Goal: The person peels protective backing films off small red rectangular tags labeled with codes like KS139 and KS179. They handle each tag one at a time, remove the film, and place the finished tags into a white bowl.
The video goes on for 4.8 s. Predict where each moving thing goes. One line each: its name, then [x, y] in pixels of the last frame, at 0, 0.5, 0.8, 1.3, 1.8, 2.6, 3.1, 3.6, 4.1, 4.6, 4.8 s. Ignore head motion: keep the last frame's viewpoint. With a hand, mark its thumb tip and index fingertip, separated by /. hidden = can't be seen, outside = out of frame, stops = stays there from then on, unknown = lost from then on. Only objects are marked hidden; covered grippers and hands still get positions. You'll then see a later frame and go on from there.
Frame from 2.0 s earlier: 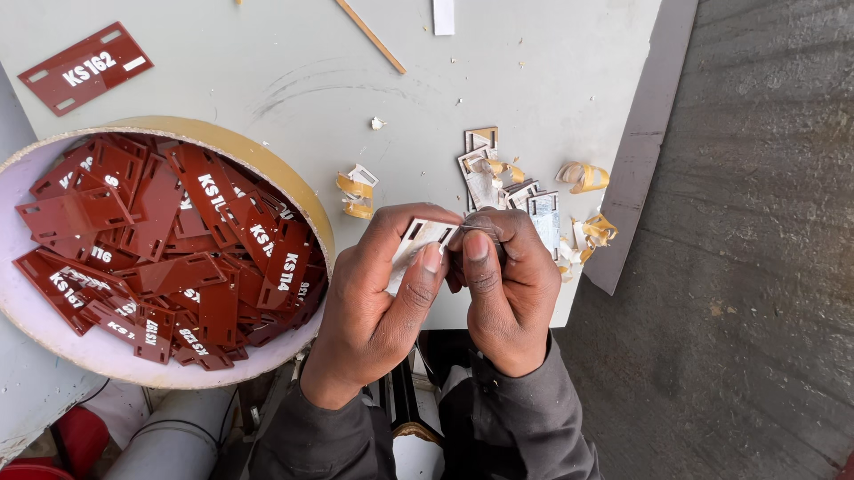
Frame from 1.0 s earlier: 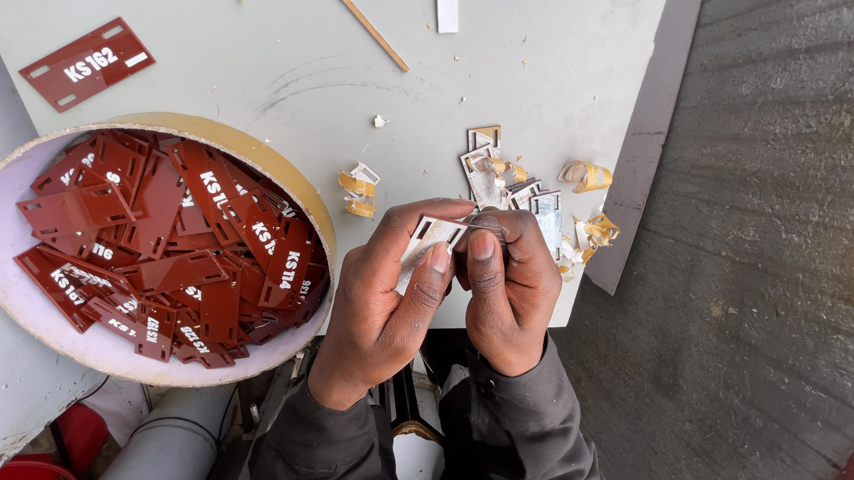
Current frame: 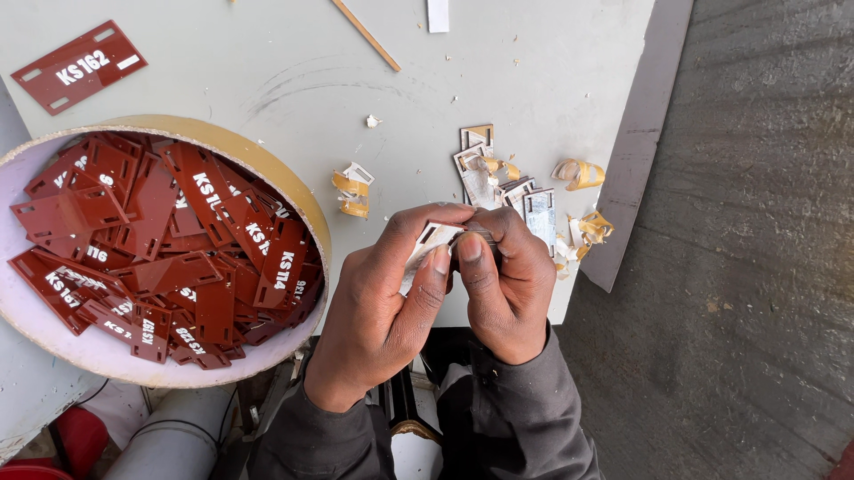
red tag KS139: [428, 249] [433, 250] [436, 252] [444, 248] [423, 233] [399, 223] [394, 224] [379, 221] [404, 223] [408, 234] [405, 241]
yellow and white backing film: [428, 249] [433, 250] [436, 252] [441, 246] [422, 241] [418, 244] [436, 255] [444, 233] [428, 202] [497, 189] [474, 164]
small metal blade: [480, 235] [486, 232] [486, 232] hidden hidden hidden hidden [554, 213] hidden hidden hidden
left hand: [444, 252]/[463, 215] [446, 252]/[468, 213] [446, 254]/[466, 211] [451, 253]/[465, 195] [400, 245]/[462, 194] [376, 210]/[431, 207] [383, 214]/[413, 205] [365, 220]/[397, 192] [427, 248]/[404, 200] [405, 248]/[418, 184] [391, 261]/[419, 192]
right hand: [471, 243]/[464, 258] [482, 241]/[472, 254] [481, 241]/[473, 255] [466, 257]/[468, 268] [516, 252]/[485, 230] [455, 253]/[446, 250] [490, 255]/[482, 249] [526, 213]/[546, 164] [436, 246]/[445, 229] [522, 199]/[524, 180] [512, 194]/[517, 165]

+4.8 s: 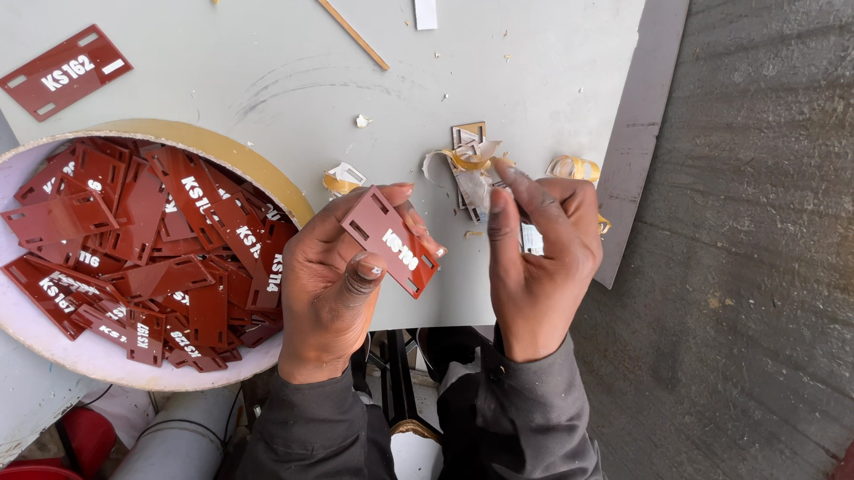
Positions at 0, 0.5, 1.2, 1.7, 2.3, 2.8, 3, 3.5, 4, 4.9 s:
red tag KS139: [391, 243] [400, 246] [390, 266] [389, 264] [382, 270] [388, 274] [397, 287] [387, 286] [389, 291] [393, 297]
left hand: [374, 264]/[406, 192] [409, 278]/[403, 212] [395, 301]/[392, 235] [400, 298]/[384, 241] [385, 307]/[374, 239] [391, 319]/[383, 252] [412, 329]/[399, 263] [388, 335]/[375, 269] [399, 340]/[378, 273] [411, 347]/[381, 282]
right hand: [502, 192]/[507, 163] [418, 260]/[433, 237] [414, 294]/[434, 248] [410, 282]/[423, 266] [404, 293]/[426, 255] [419, 270]/[444, 215] [440, 242]/[442, 228] [434, 260]/[430, 225] [429, 268]/[427, 225] [439, 265]/[431, 228]

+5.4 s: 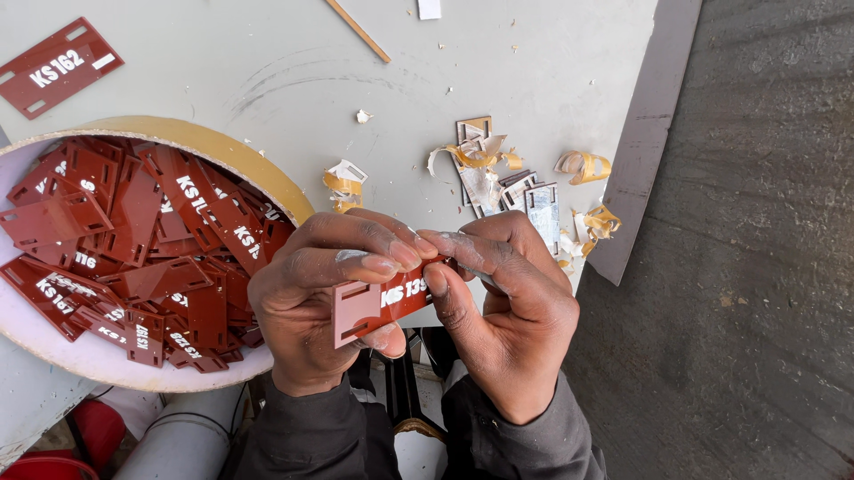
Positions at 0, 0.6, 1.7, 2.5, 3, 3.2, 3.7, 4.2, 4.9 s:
red tag KS139: [390, 300] [384, 303] [389, 302] [400, 314] [405, 313] [401, 312] [406, 298] [408, 299] [404, 279]
left hand: [394, 349]/[383, 276] [392, 354]/[378, 281] [386, 354]/[385, 273] [417, 362]/[386, 305] [421, 361]/[395, 305] [406, 357]/[397, 279] [426, 344]/[418, 260] [432, 344]/[423, 263] [407, 317]/[423, 239]
right hand: [435, 268]/[432, 235] [440, 271]/[430, 235] [430, 276]/[432, 241] [442, 276]/[437, 229] [444, 279]/[438, 230] [414, 306]/[431, 226] [425, 294]/[434, 255] [432, 283]/[437, 256] [420, 276]/[434, 248]

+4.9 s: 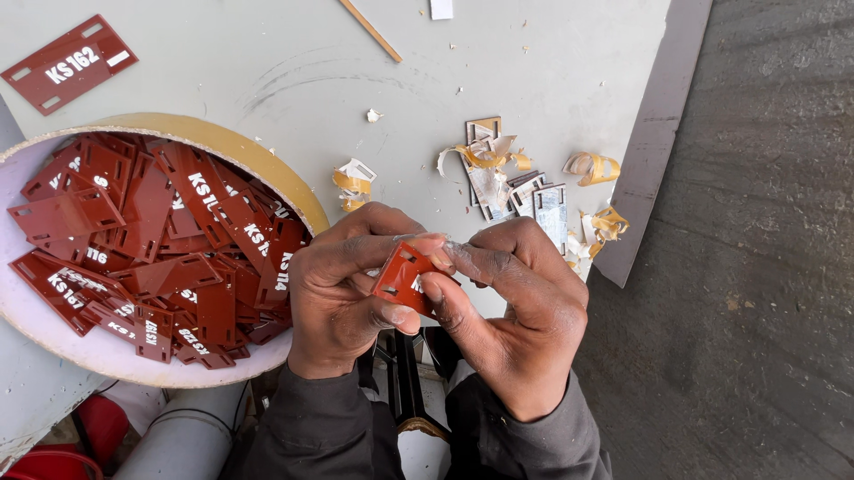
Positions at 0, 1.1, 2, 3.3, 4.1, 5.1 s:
red tag KS139: [414, 280] [397, 275] [124, 254] hidden hidden hidden
red tag KS179: [550, 216] [550, 216] [550, 216] [408, 198] [429, 206] [450, 259]
yellow and white backing film: [479, 157] [479, 157] [479, 157] [469, 116] [325, 138] [325, 138]
yellow and white backing film: hidden hidden hidden [410, 200] [431, 208] [453, 260]
small metal blade: hidden hidden hidden [660, 231] hidden [527, 239]
film-covered red tag: hidden hidden hidden [587, 226] [568, 191] [553, 186]
left hand: [418, 318]/[434, 240] [384, 310]/[406, 243] [74, 256]/[22, 200] [399, 210]/[404, 146] [429, 212]/[454, 195] [460, 255]/[480, 229]
right hand: [430, 277]/[444, 250] [415, 300]/[427, 232] [523, 230]/[574, 185] [628, 199]/[635, 180] [562, 201]/[617, 136] [508, 233]/[496, 218]

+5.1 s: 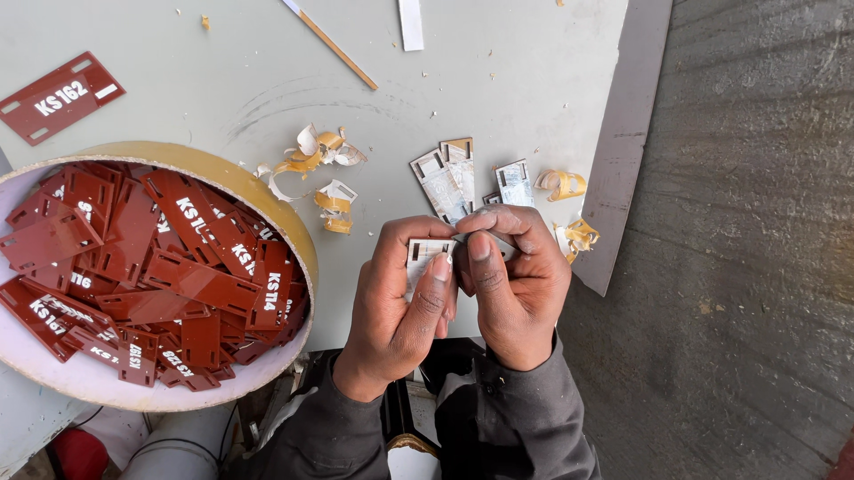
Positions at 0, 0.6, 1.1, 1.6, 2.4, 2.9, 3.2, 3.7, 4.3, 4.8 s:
red tag KS179: [428, 267] [427, 265] [424, 265] [423, 267] [418, 258] [413, 273] [416, 269] [405, 236] [392, 228] [413, 242]
yellow and white backing film: [428, 267] [425, 265] [423, 265] [422, 266] [415, 258] [414, 312] [431, 304] [422, 249] [412, 227] [452, 218]
small metal blade: [499, 245] [495, 244] [494, 245] [491, 248] [468, 269] [472, 309] [499, 292] hidden hidden hidden
left hand: [435, 261]/[453, 237] [435, 260]/[453, 238] [432, 259]/[449, 237] [431, 259]/[449, 244] [396, 259]/[433, 233] [356, 241]/[443, 247] [365, 246]/[446, 266] [384, 234]/[424, 222] [408, 245]/[409, 212] [412, 251]/[424, 212]
right hand: [481, 240]/[470, 227] [473, 239]/[464, 229] [475, 236]/[467, 227] [469, 239]/[464, 231] [424, 270]/[429, 267] [435, 332]/[436, 327] [469, 320]/[472, 311] [500, 215]/[484, 193] [427, 253]/[430, 236] [479, 217]/[476, 218]

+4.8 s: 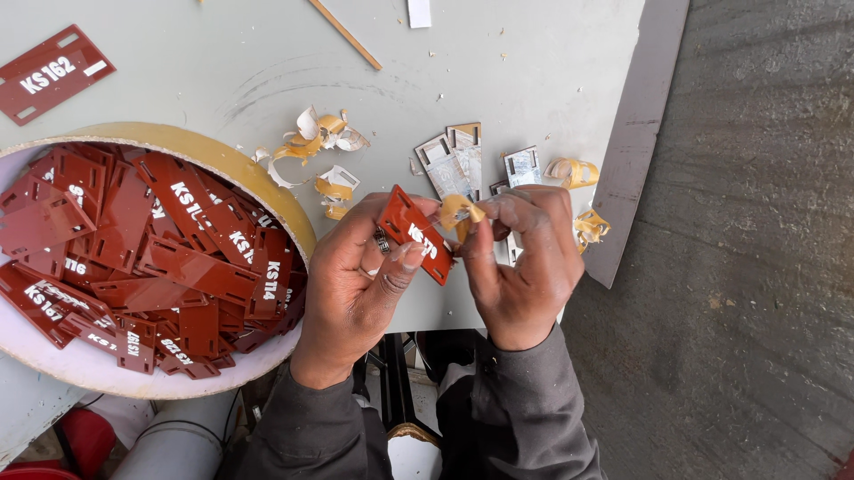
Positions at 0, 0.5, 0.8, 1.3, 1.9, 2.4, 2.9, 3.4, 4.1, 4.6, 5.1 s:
red tag KS179: [416, 236] [414, 258] [406, 265] [401, 259] [406, 262] [418, 292] [400, 282] [397, 282] [393, 301] [399, 304] [400, 305]
yellow and white backing film: [458, 213] [556, 169] [460, 223] [447, 230] [447, 230] [447, 230] [447, 230] [447, 230] [447, 230] hidden hidden
small metal blade: hidden hidden hidden [549, 213] [492, 234] [482, 244] [517, 226] [511, 223] [477, 232] stops
left hand: [416, 247]/[429, 206] [398, 280]/[434, 232] [386, 289]/[424, 236] [381, 278]/[424, 226] [406, 291]/[428, 226] [420, 312]/[445, 255] [389, 316]/[415, 249] [378, 315]/[408, 247] [390, 337]/[406, 273] stops
right hand: [486, 212]/[483, 213] [561, 188]/[565, 169] [514, 205]/[525, 219] [512, 235]/[506, 231] [448, 261]/[445, 246] [438, 286]/[448, 273] [462, 253]/[492, 269] [439, 286]/[461, 227] [448, 274]/[436, 245] [439, 285]/[434, 243] [436, 286]/[437, 249]

